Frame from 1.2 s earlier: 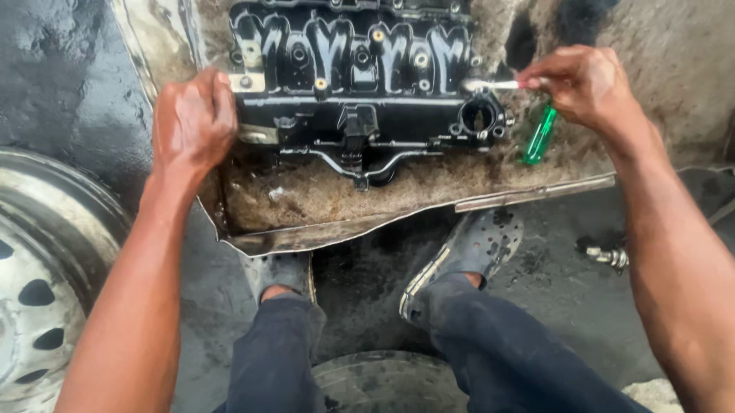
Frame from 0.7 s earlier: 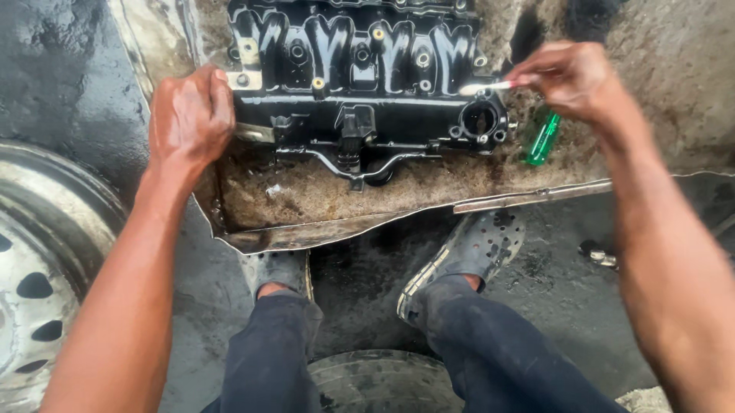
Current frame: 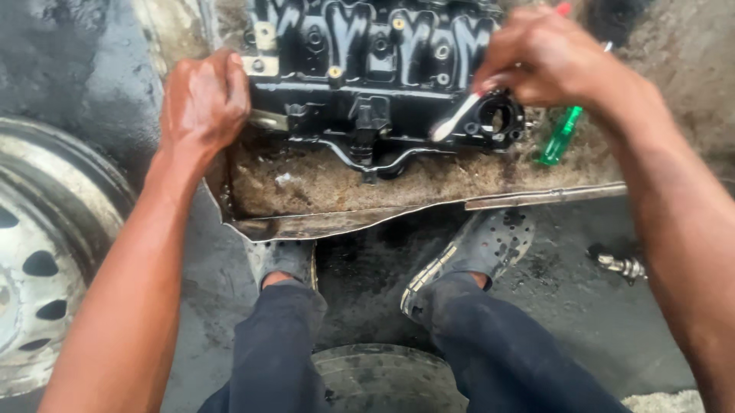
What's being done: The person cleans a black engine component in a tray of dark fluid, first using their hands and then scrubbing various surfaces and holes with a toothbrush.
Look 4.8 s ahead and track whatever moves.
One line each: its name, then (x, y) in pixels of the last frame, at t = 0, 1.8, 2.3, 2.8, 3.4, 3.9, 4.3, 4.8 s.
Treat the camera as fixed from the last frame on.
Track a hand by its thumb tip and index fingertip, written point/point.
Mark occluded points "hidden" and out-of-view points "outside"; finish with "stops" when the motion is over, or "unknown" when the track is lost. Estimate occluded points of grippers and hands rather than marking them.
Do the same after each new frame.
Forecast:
black engine intake manifold cover: (373, 80) (440, 7) outside outside (373, 25) (374, 28) (385, 35) (403, 39)
red and white toothbrush: (485, 89) (626, 152) (553, 111) (422, 62) (430, 132) (411, 155) (443, 157) (461, 160)
left hand: (231, 55)/(238, 78) (369, 63)/outside unknown
right hand: (515, 71)/(479, 84) (638, 155)/(621, 147) (557, 127)/(555, 101) (438, 85)/(427, 47) (447, 166)/(432, 127) (441, 180)/(431, 173) (468, 197)/(451, 154) (483, 214)/(474, 160)

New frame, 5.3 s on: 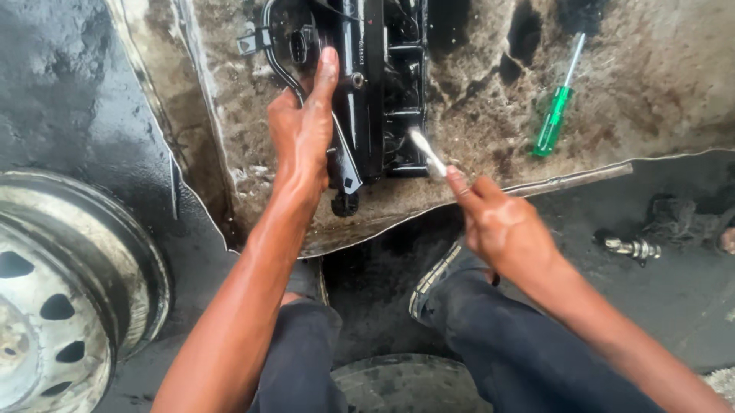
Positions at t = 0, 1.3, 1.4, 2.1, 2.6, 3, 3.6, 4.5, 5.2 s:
black engine intake manifold cover: (365, 63) (350, 65) (347, 70) (332, 77) (325, 87) (325, 87) (319, 78) stops
red and white toothbrush: (447, 173) (428, 164) (429, 144) (416, 136) (398, 111) (392, 110) (374, 54) (433, 66) (457, 36)
left hand: (332, 58)/(332, 76) (328, 51)/(310, 72) (320, 63)/(303, 97) (294, 79)/(293, 105) (285, 91)/(276, 105) (282, 97)/(289, 111) (275, 109)/(289, 129) (292, 94)/(277, 115) (289, 96)/(278, 114)
right hand: (474, 216)/(452, 168) (463, 188)/(426, 148) (462, 171)/(428, 132) (434, 157)/(418, 128) (420, 129)/(394, 106) (413, 128)/(390, 100) (401, 76)/(382, 53) (474, 71)/(436, 59) (462, 54)/(448, 34)

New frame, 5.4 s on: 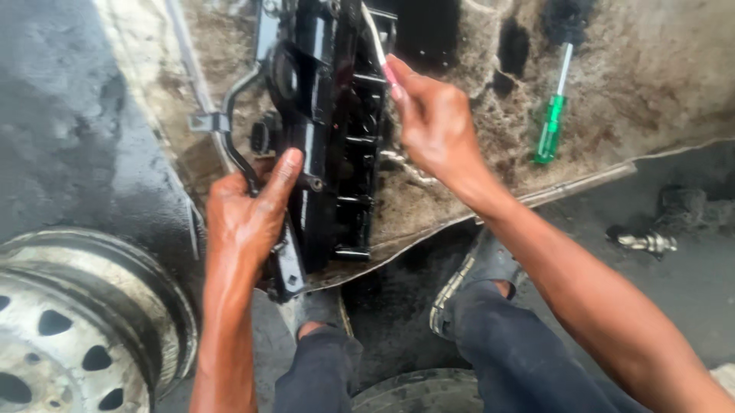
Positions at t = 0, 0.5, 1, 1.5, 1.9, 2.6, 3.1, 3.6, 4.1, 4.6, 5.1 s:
black engine intake manifold cover: (322, 126) (322, 129) (323, 130) (334, 132) stops
red and white toothbrush: (388, 73) (404, 46) (426, 64) (419, 116) (417, 105) (404, 155) (407, 163) (409, 176) (371, 143) (412, 140) (395, 137)
left hand: (295, 157)/(288, 167) (304, 159)/(287, 169) (302, 157)/(286, 167) (316, 159)/(287, 169) (325, 161)/(294, 165) stops
right hand: (406, 92)/(397, 64) (421, 71)/(404, 44) (450, 82)/(427, 55) (443, 155)/(430, 97) (440, 140)/(427, 89) (429, 202)/(414, 149) (440, 192)/(418, 150) (431, 205)/(407, 171) (415, 162)/(376, 138) (430, 144)/(411, 117) (423, 141)/(400, 125)

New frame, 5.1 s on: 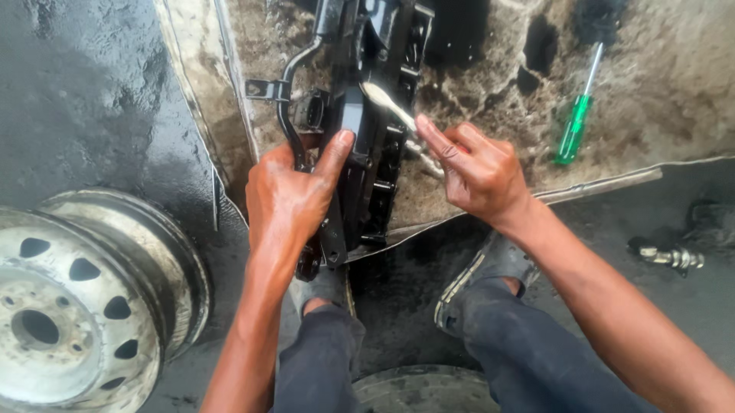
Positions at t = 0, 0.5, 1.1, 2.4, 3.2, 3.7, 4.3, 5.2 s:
black engine intake manifold cover: (365, 115) (425, 84) (455, 135) (421, 152) (426, 138) stops
red and white toothbrush: (418, 127) (544, 83) (598, 139) (567, 205) (578, 192) (575, 197) (579, 194) (579, 173)
left hand: (347, 137)/(317, 155) (404, 151)/(364, 150) (433, 203)/(397, 169) (406, 240)/(394, 168) (200, 174)/(316, 136) (190, 178)/(297, 140) (462, 285)/(474, 178) (373, 237)/(316, 160)
right hand: (445, 134)/(423, 115) (548, 101)/(545, 67) (597, 153)/(596, 121) (567, 217)/(570, 188) (579, 208)/(583, 178) (578, 212)/(581, 180) (579, 208)/(583, 175) (578, 187)/(583, 160)

